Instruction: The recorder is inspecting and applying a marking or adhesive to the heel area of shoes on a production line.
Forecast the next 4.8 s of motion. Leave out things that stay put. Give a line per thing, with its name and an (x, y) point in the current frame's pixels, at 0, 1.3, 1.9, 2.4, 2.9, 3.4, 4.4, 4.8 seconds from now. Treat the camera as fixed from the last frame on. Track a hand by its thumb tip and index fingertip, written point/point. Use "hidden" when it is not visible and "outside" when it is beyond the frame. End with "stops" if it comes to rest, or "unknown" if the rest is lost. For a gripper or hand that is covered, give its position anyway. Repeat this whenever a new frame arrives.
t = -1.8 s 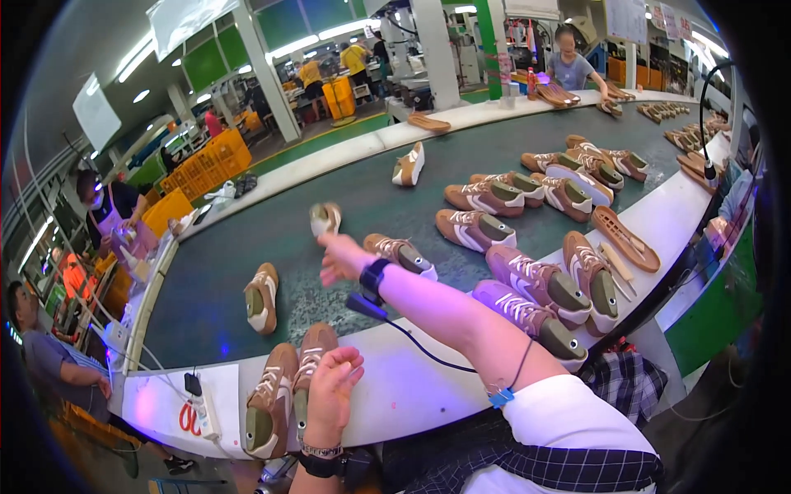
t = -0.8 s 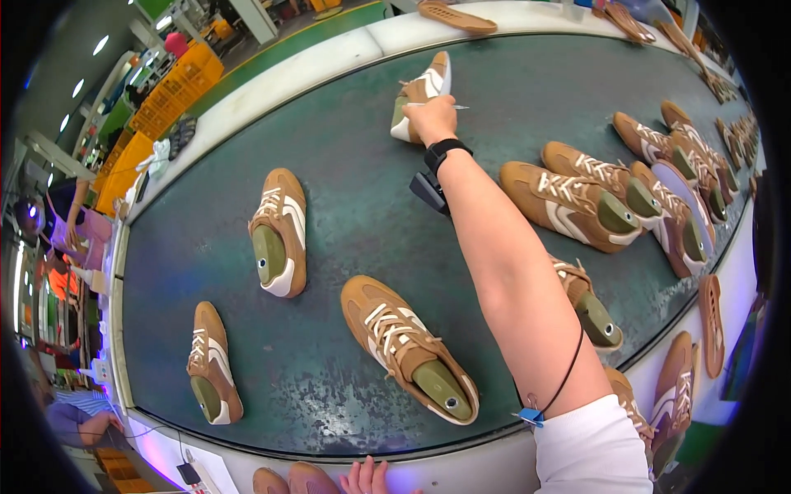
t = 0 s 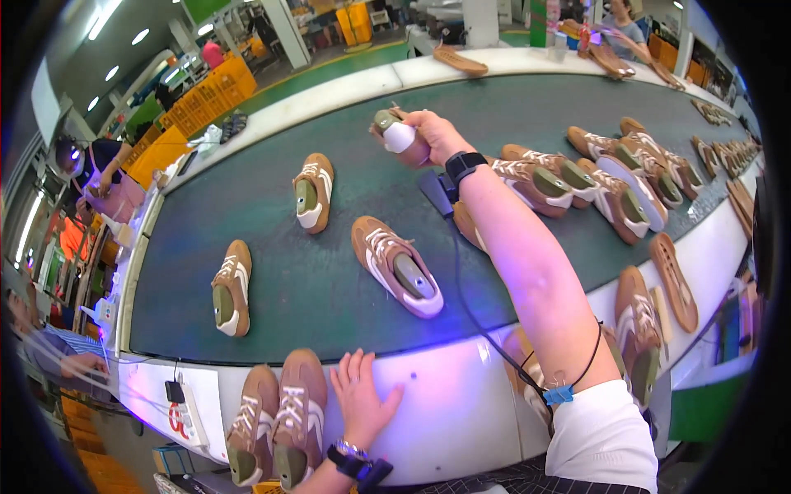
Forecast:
brown sneaker with white stripe: (400, 136) (473, 387) (498, 396) (440, 428) (466, 410) (571, 375) (560, 374) (563, 375)
brown sneaker with white stripe: (397, 266) (382, 250) (373, 344) (344, 461) (381, 433) (371, 407) (377, 411) (361, 417)
left hand: (401, 386)/(370, 357) (422, 261)/(381, 265) (354, 410)/(359, 353) outside/(306, 431) (356, 450)/(373, 424) (330, 423)/(344, 378) (354, 427)/(357, 382) (358, 432)/(350, 390)
right hand: (404, 118)/(401, 118) (515, 413)/(460, 396) (556, 424)/(471, 389) (490, 465)/(428, 411) (500, 420)/(463, 399) (584, 390)/(570, 354) (567, 390)/(554, 357) (565, 398)/(557, 360)

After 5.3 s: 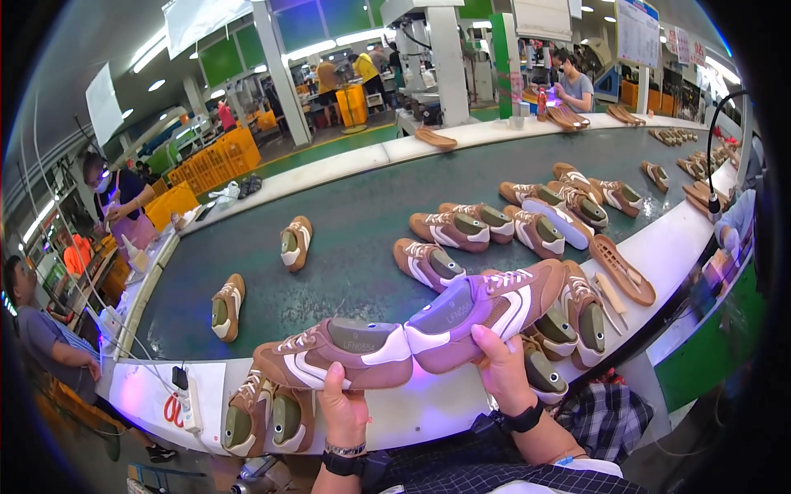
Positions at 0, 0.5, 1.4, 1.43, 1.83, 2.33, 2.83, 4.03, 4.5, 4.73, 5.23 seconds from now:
brown sneaker with white stripe: (484, 314) (449, 360) (437, 353) stops
brown sneaker with white stripe: (336, 356) (366, 369) (353, 376) (351, 375) (343, 363) (355, 376) (361, 401) (387, 429) (390, 426) (393, 424) (399, 417)
thin white marking pen: hidden hidden (391, 370) (387, 369) (376, 358) (401, 350) (424, 356) (443, 361) (453, 362) (458, 355) (470, 351)
left hand: (337, 366)/(328, 344) (317, 374)/(361, 353) (352, 407)/(308, 350) (357, 405)/(320, 343) (346, 385)/(331, 321) (352, 414)/(320, 347) (378, 426)/(358, 379) (402, 453)/(381, 415) (406, 449)/(385, 409) (408, 447)/(388, 405) (412, 439)/(394, 397)
right hand: (479, 328)/(476, 306) (470, 345)/(450, 342) (367, 410)/(358, 336) (363, 409)/(353, 335) (355, 395)/(342, 323) (384, 401)/(358, 340) (403, 412)/(383, 337) (411, 391)/(411, 386) (418, 390)/(417, 384) (422, 386)/(421, 381) (432, 379)/(432, 376)

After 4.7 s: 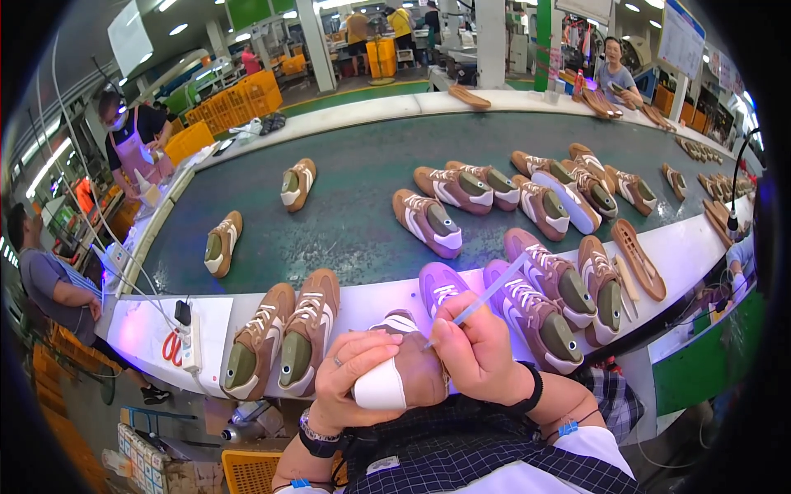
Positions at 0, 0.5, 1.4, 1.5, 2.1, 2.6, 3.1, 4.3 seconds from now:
brown sneaker with white stripe: (399, 368) (406, 361) (412, 337) (412, 335) (413, 325) (418, 312) hidden (452, 307)
thin white marking pen: (477, 300) (489, 298) (507, 280) (508, 280) (515, 279) (518, 264) (526, 271) (561, 287)
left hand: (409, 396)/(398, 346) (416, 388)/(406, 338) (430, 364)/(411, 309) (430, 363)/(410, 307) (432, 355)/(411, 298) (435, 344)/(413, 286) unknown
right hand: (437, 329)/(436, 324) (448, 323)/(448, 319) (460, 301)/(461, 296) (460, 302)/(460, 298) (464, 297)/(465, 296) (477, 278)/(473, 277) (473, 282)/(474, 281) (532, 300)/(525, 298)

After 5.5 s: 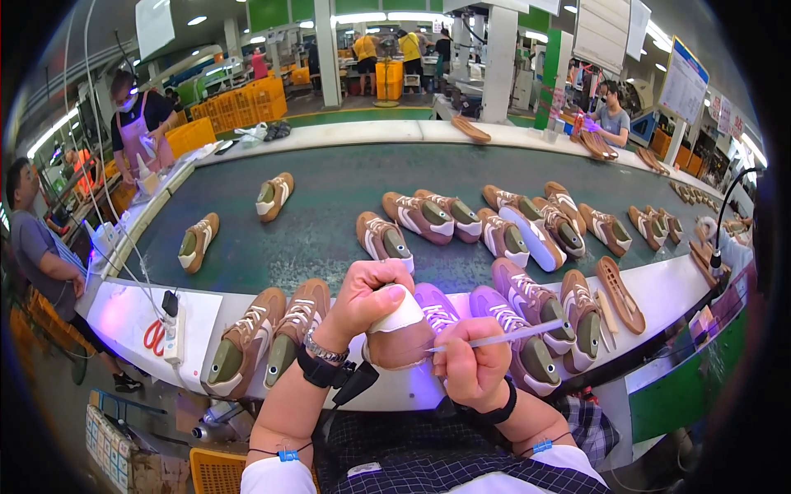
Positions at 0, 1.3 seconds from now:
left hand: (402, 293)/(406, 301) (373, 317)/(388, 313)
right hand: (446, 342)/(448, 340) (435, 360)/(407, 371)

